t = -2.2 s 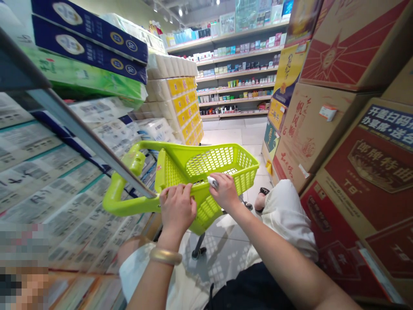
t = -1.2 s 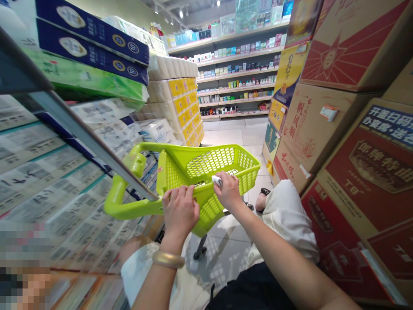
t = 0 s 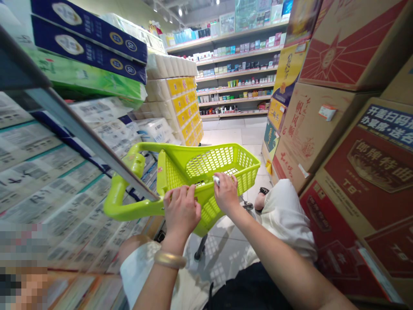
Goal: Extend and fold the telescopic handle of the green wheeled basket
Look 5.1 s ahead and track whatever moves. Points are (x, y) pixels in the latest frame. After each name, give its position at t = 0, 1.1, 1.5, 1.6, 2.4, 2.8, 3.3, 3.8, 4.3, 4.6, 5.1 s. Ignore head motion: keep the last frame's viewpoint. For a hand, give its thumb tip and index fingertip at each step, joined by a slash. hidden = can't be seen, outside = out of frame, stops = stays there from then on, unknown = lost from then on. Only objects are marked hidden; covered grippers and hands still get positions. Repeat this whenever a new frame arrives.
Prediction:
small white wipe: (216, 180) (219, 178) (213, 182) (218, 180) (201, 186) (207, 184) (209, 183) (211, 183) (214, 182) (204, 187) (204, 187)
right hand: (214, 183)/(211, 177) (216, 181)/(212, 173) (214, 188)/(207, 180) (217, 186)/(212, 178) (206, 192)/(198, 183) (210, 190)/(203, 181) (211, 190)/(204, 181) (213, 190)/(206, 181) (216, 189)/(209, 180) (209, 193)/(200, 184) (209, 192)/(201, 184)

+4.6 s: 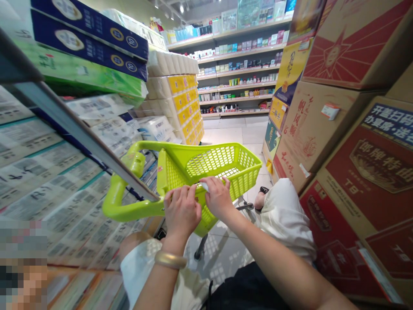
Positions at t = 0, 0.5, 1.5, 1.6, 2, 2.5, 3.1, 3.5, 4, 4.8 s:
green wheeled shopping basket: (197, 177) (197, 176) (198, 176) (198, 177) (197, 176) (197, 176) (195, 176) (192, 176) (190, 176) (188, 176)
small white wipe: (204, 185) (204, 185) (206, 185) (213, 183) (203, 186) (199, 186) (203, 187) (218, 183) (225, 184) (226, 184)
left hand: (194, 200)/(197, 187) (194, 200)/(197, 187) (194, 201)/(196, 187) (194, 202)/(196, 187) (193, 201)/(196, 188) (192, 200)/(195, 188) (185, 201)/(189, 190) (179, 197)/(181, 191) (174, 193)/(175, 190) (210, 204)/(210, 186)
right hand: (209, 191)/(201, 182) (210, 191)/(201, 183) (211, 191)/(202, 182) (216, 189)/(208, 180) (209, 192)/(199, 183) (205, 192)/(196, 184) (207, 192)/(199, 184) (221, 189)/(214, 180) (227, 190)/(221, 181) (227, 190)/(221, 181)

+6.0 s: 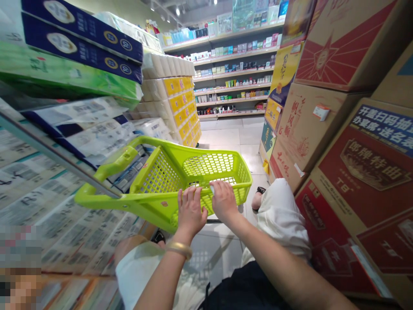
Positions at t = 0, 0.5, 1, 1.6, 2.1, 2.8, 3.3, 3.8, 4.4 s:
small white wipe: (212, 188) (220, 186) (223, 186) (222, 188) (219, 189) (224, 188) (228, 188) (209, 192) (203, 192)
right hand: (217, 193)/(210, 185) (222, 192)/(215, 184) (226, 192)/(218, 183) (226, 194)/(218, 184) (222, 195)/(215, 186) (226, 194)/(219, 184) (230, 194)/(223, 184) (214, 196)/(206, 188) (208, 197)/(200, 189)

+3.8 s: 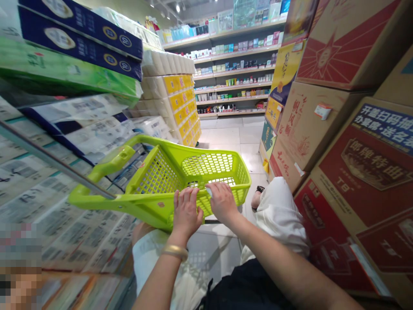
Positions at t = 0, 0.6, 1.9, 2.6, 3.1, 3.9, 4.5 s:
small white wipe: (209, 190) (203, 190) (204, 191) (204, 192) (235, 188) (236, 187) (222, 194)
left hand: (198, 207)/(199, 190) (198, 207)/(198, 190) (198, 207)/(198, 191) (197, 209)/(199, 191) (197, 208)/(198, 192) (195, 208)/(198, 190) (215, 209)/(218, 188)
right hand: (215, 195)/(206, 186) (208, 195)/(200, 188) (208, 194)/(201, 188) (209, 196)/(202, 188) (237, 194)/(230, 184) (241, 194)/(233, 184) (229, 199)/(220, 190)

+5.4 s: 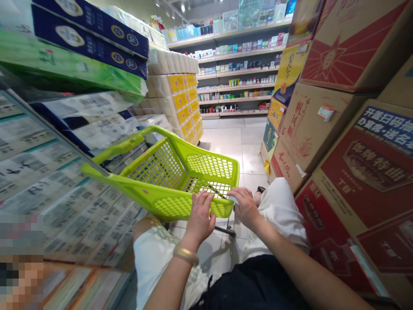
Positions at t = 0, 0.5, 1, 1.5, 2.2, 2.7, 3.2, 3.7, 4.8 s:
green wheeled shopping basket: (181, 177) (190, 172) (197, 170) (202, 170) stops
small white wipe: (233, 200) (234, 204) (213, 215) (216, 204) (207, 208) (208, 208) (218, 204) (226, 199) (227, 198)
left hand: (209, 212)/(215, 196) (208, 210)/(217, 195) (203, 215)/(209, 201) (204, 215)/(206, 203) (200, 212)/(203, 203) (202, 212)/(205, 204) (203, 213)/(206, 207) stops
right hand: (239, 203)/(227, 196) (238, 207)/(227, 200) (217, 217)/(207, 210) (219, 208)/(211, 201) (213, 210)/(205, 204) (215, 209)/(206, 204) (222, 207)/(213, 201) (229, 204)/(220, 197) (230, 204)/(221, 197)

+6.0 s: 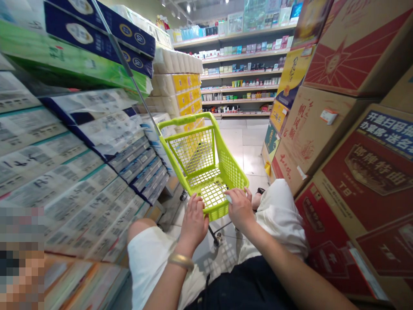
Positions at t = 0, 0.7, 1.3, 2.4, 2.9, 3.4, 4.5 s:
small white wipe: (228, 198) (209, 209) (208, 210) (219, 203) (219, 203) (225, 199) (234, 196)
right hand: (231, 203)/(222, 197) (216, 209)/(207, 204) (215, 210)/(205, 205) (224, 208)/(214, 201) (222, 208)/(213, 200) (228, 204)/(219, 197) (237, 200)/(227, 193)

